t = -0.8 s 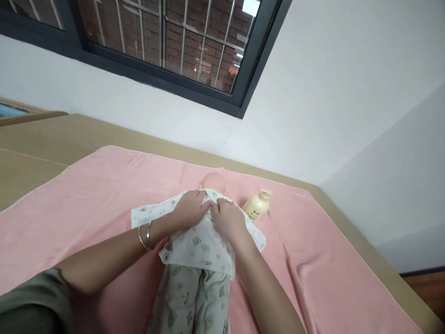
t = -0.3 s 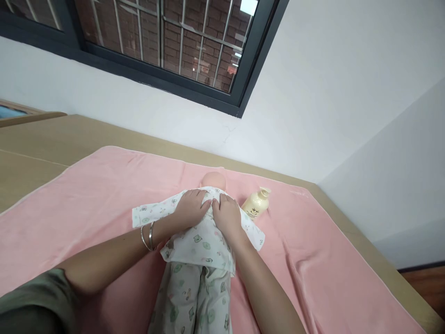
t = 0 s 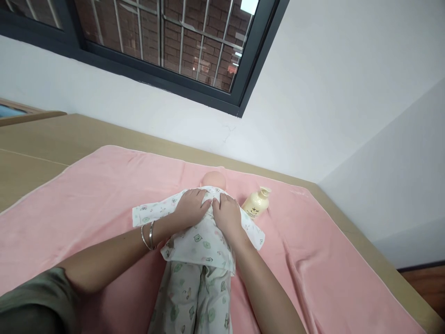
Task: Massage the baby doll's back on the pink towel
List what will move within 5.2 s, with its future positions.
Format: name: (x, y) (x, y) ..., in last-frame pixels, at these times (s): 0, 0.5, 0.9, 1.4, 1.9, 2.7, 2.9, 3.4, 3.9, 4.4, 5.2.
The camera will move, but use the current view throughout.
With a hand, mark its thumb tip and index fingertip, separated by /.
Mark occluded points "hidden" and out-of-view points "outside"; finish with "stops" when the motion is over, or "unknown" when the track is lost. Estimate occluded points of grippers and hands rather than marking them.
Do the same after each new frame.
left hand: (208, 199)/(207, 197) (207, 203)/(207, 195) (207, 209)/(208, 198) (209, 210)/(207, 198) (208, 208)/(210, 198) (207, 204)/(207, 204) (207, 204)/(207, 203) (208, 204)/(208, 200) (208, 203)/(207, 199) (208, 203)/(207, 195) (202, 195)/(208, 185)
right hand: (216, 198)/(217, 199) (216, 198)/(217, 199) (217, 199)/(218, 194) (215, 206)/(219, 197) (216, 209)/(218, 199) (214, 206)/(217, 203) (215, 205)/(215, 206) (215, 203)/(216, 207) (216, 199)/(217, 204) (216, 198)/(216, 202) (211, 201)/(215, 188)

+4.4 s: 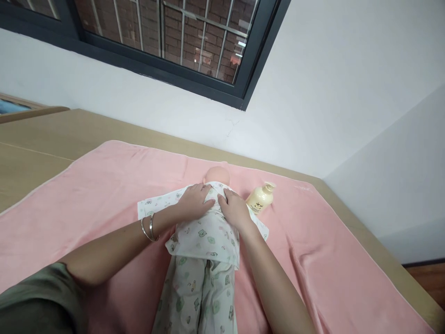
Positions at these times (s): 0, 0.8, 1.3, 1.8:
left hand: (211, 198)/(210, 190) (206, 190)/(212, 180) (209, 193)/(213, 184) (209, 217)/(205, 218)
right hand: (220, 193)/(220, 197) (215, 196)/(218, 184) (222, 191)/(223, 186) (225, 195)/(224, 199)

